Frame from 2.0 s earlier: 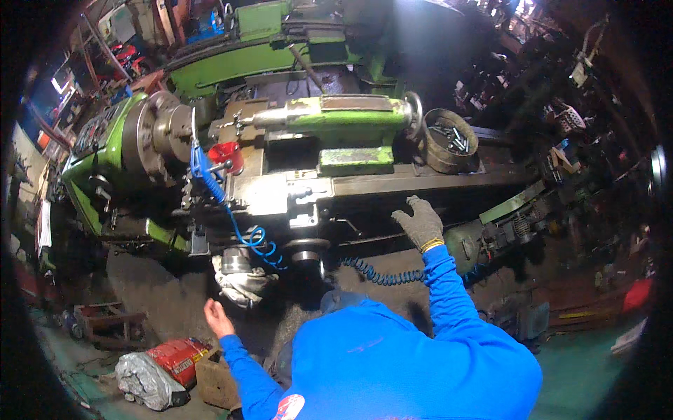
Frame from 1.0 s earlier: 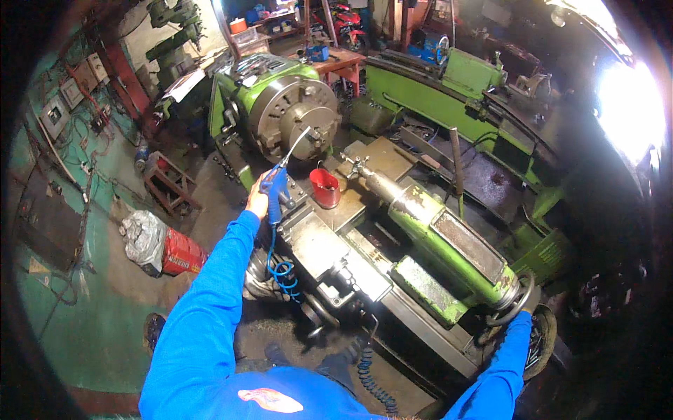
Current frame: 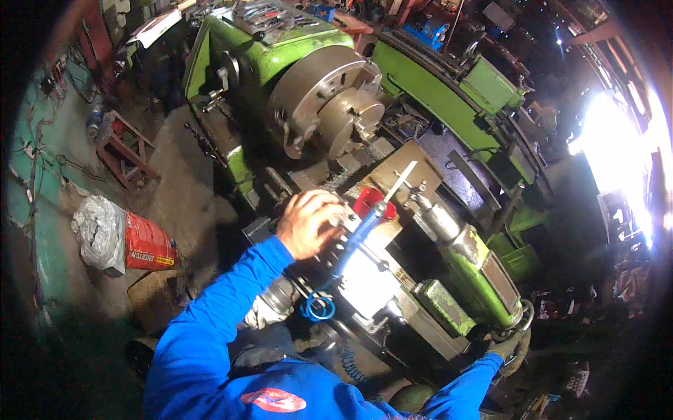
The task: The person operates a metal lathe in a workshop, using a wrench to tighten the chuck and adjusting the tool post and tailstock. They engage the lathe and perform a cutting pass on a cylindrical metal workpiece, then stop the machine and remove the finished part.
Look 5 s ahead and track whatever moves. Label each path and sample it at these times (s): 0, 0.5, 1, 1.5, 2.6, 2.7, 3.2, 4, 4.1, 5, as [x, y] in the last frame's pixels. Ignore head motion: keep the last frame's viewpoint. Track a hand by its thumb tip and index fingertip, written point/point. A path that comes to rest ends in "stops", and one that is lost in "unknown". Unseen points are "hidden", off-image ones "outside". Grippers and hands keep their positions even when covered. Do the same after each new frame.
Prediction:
tailstock handwheel: [517, 321] [517, 315] [517, 311] [516, 310] [504, 307] [505, 311] stops
left hand: [337, 230]/[340, 211] [344, 241]/[343, 219] [341, 235]/[340, 213] [345, 234]/[346, 213] [213, 302]/[209, 295] [214, 367]/[209, 364] [226, 362]/[224, 362] [221, 337]/[219, 340] [214, 337]/[214, 341] [206, 314]/[204, 315]
right hand: [525, 323]/[520, 312] [528, 306]/[524, 302] [522, 310]/[525, 304] [523, 311]/[516, 304] [478, 326]/[499, 317] [487, 330]/[497, 316] [476, 315]/[475, 315] [401, 373]/[395, 371] [384, 386]/[388, 384] [401, 332]/[408, 326]

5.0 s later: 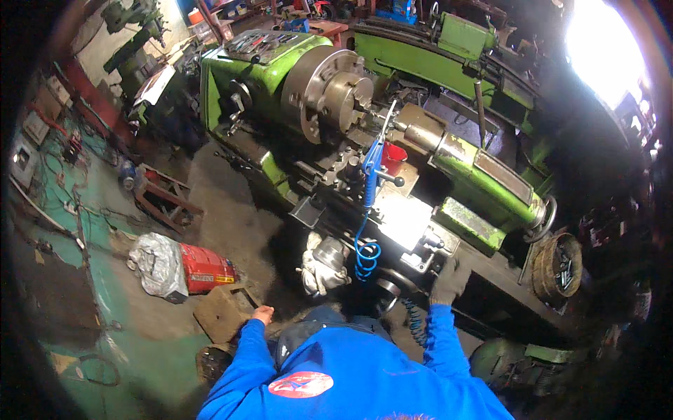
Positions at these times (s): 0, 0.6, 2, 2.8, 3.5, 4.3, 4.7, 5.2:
lathe control lever with black knob: [256, 201] [256, 201] [256, 201] [256, 201] [263, 186] [269, 176] [269, 195] [279, 195]
left hand: [274, 306]/[273, 309] [257, 279]/[257, 283] [253, 286]/[251, 287] [255, 318]/[256, 319] [279, 268]/[276, 272] [285, 200]/[281, 193] [284, 240]/[277, 225] [260, 269]/[259, 272]
right hand: [449, 261]/[454, 255] [404, 163]/[409, 161] [401, 162]/[410, 160] [430, 306]/[435, 301] [403, 340]/[406, 340] [384, 358]/[395, 356] [421, 315]/[433, 316] [415, 166]/[418, 156]

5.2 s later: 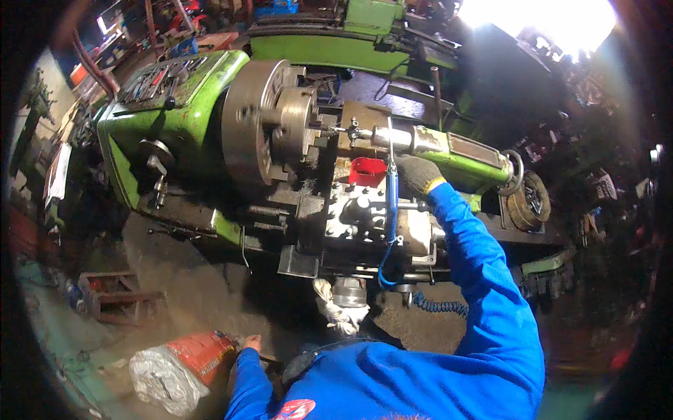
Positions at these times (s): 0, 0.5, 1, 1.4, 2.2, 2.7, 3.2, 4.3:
lathe control lever with black knob: [244, 254] [244, 254] [244, 254] [244, 254] [244, 254] [244, 254] [244, 254] [239, 239]
small oil brush: [376, 173] [363, 174] [379, 165] [371, 168] [376, 163] [397, 135] [326, 109] [324, 131]
left hand: [260, 332]/[259, 333] [292, 376]/[291, 375] [288, 289]/[276, 278] [336, 155]/[331, 164] [352, 145]/[334, 165] [272, 270]/[268, 266] [270, 302]/[265, 302] [235, 232]/[243, 240]
right hand: [395, 174]/[391, 160] [378, 170]/[372, 169] [400, 159]/[398, 155] [387, 157]/[384, 159] [383, 161]/[382, 163] [416, 133]/[412, 128] [332, 107]/[333, 106] [341, 152]/[338, 147]

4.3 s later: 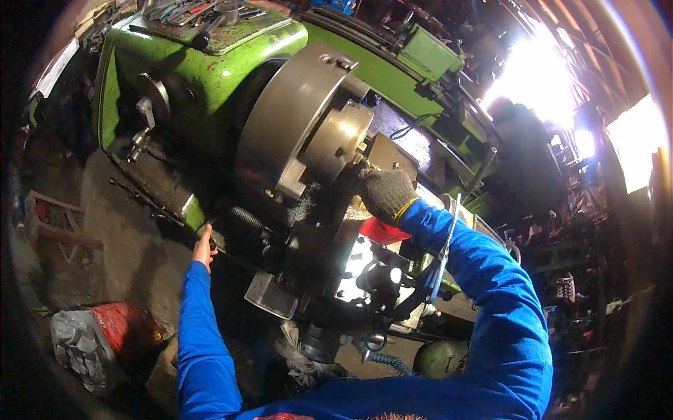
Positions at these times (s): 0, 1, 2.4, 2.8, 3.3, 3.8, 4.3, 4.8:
lathe control lever with black knob: [209, 233] [210, 234] [204, 256] [202, 255] [207, 239] [208, 236] stops
small oil brush: [364, 163] [375, 164] [374, 149] [370, 150] [388, 161] [370, 162] [375, 157] [387, 163]
left hand: [208, 224]/[212, 234] [210, 220]/[210, 228] [214, 317]/[200, 311] [215, 274]/[198, 269] [202, 239]/[208, 247] [192, 227]/[205, 236] [190, 228]/[200, 229] [194, 227]/[203, 230]
right hand: [372, 194]/[370, 186] [390, 166]/[391, 163] [381, 134]/[377, 138] [380, 143]/[374, 140] [398, 153]/[394, 149] [386, 175]/[386, 167] [388, 150]/[389, 146] [399, 145]/[403, 148]

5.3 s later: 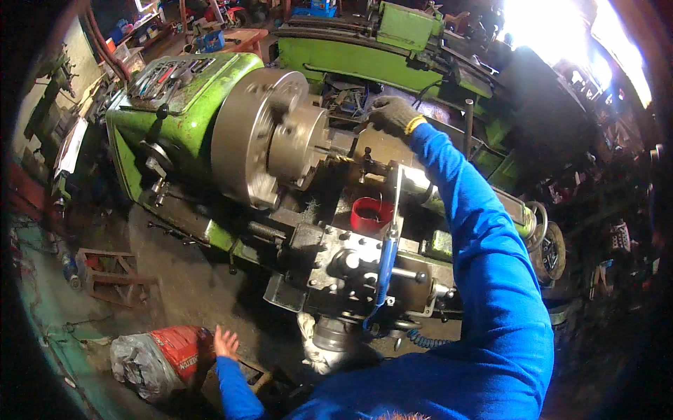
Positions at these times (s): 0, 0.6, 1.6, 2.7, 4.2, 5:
small oil brush: [356, 138] [377, 141] [366, 143] [404, 191] hidden hidden
left hand: [216, 327]/[221, 328] [261, 414]/[251, 414] [267, 418]/[259, 419] [242, 365]/[240, 364] [255, 373]/[255, 374] [255, 315]/[254, 318]
right hand: [375, 121]/[373, 123] [384, 136]/[386, 131] [378, 146]/[378, 146] [415, 192]/[416, 184] [394, 229]/[395, 218] [461, 260]/[470, 247]

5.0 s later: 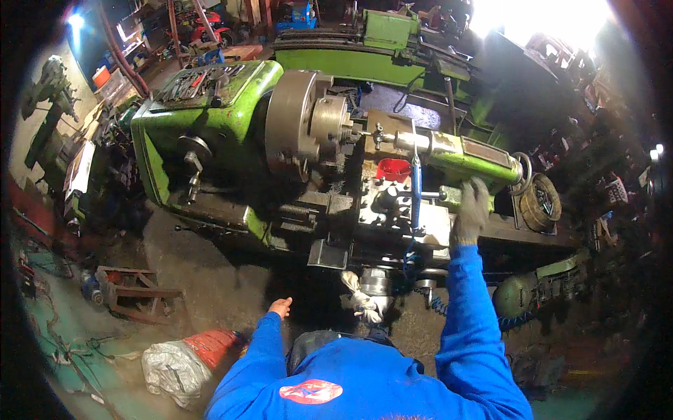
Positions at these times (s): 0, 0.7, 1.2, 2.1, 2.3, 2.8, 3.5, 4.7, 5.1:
lathe control lever with black knob: [267, 233] [265, 237] [271, 250] [273, 242] stops
small oil brush: hidden hidden hidden [393, 176] [389, 178] [389, 169] [388, 171] [360, 129] [360, 133]
left hand: [292, 297]/[290, 302] [269, 238]/[268, 241] [289, 284]/[278, 272] [315, 234]/[312, 223] [339, 203]/[336, 192] [370, 177]/[361, 166] [375, 182]/[366, 167] [305, 294]/[295, 287] [309, 343]/[302, 341]
right hand: [466, 186]/[471, 178] [447, 368]/[451, 366] [455, 337]/[463, 333] [409, 165]/[409, 163] [405, 170]/[403, 170] [403, 162]/[403, 161] [402, 176]/[401, 173] [369, 123]/[369, 119] [367, 124]/[369, 122]

